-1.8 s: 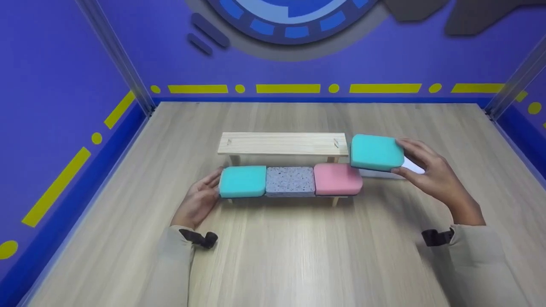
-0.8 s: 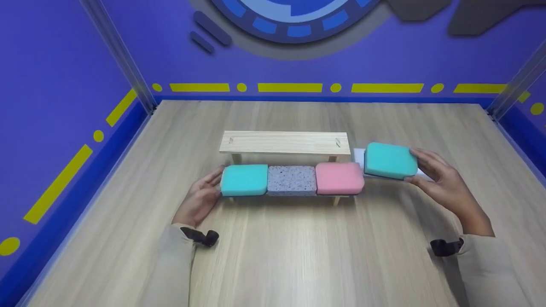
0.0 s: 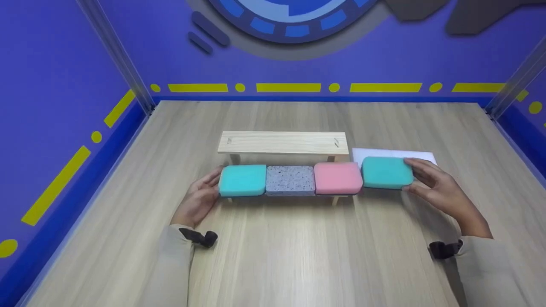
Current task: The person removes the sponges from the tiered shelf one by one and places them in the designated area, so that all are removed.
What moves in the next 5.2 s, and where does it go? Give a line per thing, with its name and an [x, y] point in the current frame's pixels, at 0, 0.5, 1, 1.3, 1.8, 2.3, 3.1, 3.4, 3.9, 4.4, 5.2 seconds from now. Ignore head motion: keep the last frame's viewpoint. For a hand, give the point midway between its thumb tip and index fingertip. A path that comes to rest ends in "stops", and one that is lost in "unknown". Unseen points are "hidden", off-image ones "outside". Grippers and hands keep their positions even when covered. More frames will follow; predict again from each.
teal sponge: [387, 172] [382, 179] [379, 184] stops
right hand: [406, 178] [401, 184] [397, 187] [396, 189] [399, 189] [400, 190] [400, 182] [397, 180] [383, 177] [370, 178] [353, 181]

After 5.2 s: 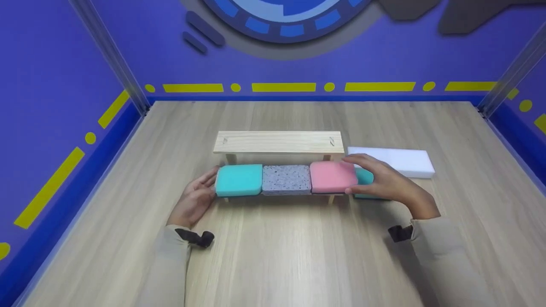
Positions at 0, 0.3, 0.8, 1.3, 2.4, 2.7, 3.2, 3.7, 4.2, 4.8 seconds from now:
pink sponge: [334, 177] [334, 177] [334, 176] [335, 176] [348, 177] [354, 177] [361, 178] [368, 178] [373, 178] [384, 177]
right hand: [348, 179] [344, 180] [344, 182] [346, 182] [358, 183] [364, 183] [371, 184] [377, 184] [383, 184] [395, 183]

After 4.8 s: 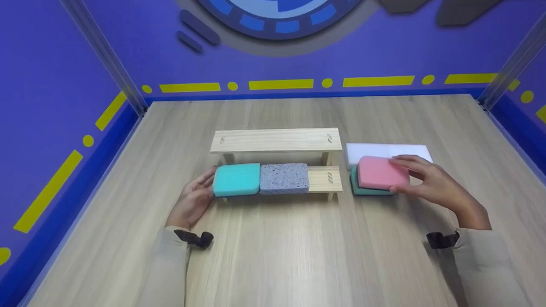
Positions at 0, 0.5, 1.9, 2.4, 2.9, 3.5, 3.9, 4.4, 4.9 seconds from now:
pink sponge: [383, 173] [391, 171] [420, 170] [424, 173] [422, 177] [420, 178] [419, 180] stops
right hand: [394, 179] [404, 176] [431, 173] [438, 176] [434, 178] [432, 181] stops

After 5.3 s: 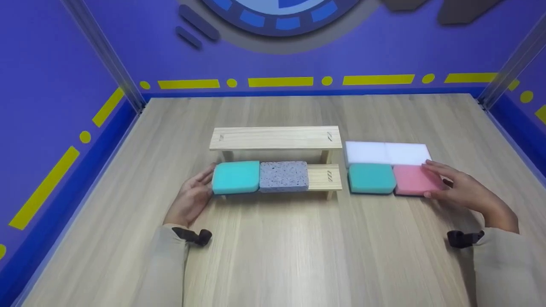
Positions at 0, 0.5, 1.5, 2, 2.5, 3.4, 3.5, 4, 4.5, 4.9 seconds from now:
right hand: [427, 181] [427, 176] [397, 167] [368, 164] [345, 167] [311, 176] [307, 177] [293, 179] stops

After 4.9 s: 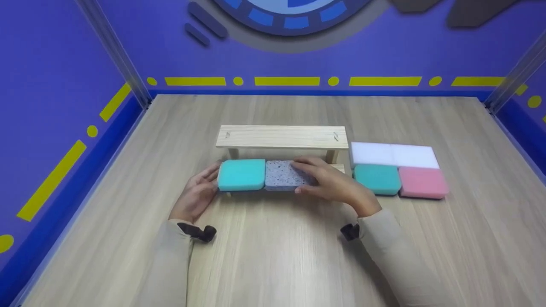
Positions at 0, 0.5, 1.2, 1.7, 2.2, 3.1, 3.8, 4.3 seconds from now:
gray speckled sponge: [288, 175] [292, 176] [297, 180] [302, 182] [310, 185] [324, 189] [337, 193] [350, 193]
right hand: [297, 179] [300, 181] [306, 186] [310, 186] [318, 189] [331, 193] [343, 196] [357, 197]

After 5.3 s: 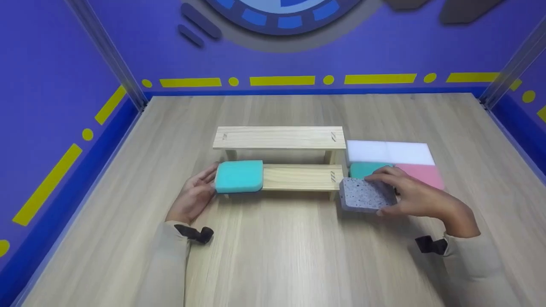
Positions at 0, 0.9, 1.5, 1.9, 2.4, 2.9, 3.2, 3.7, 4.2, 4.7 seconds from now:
gray speckled sponge: [367, 194] [377, 198] [378, 202] stops
right hand: [374, 200] [383, 204] [384, 207] [384, 208] [384, 208] [383, 209] [383, 209] [383, 208] [380, 196] [373, 185]

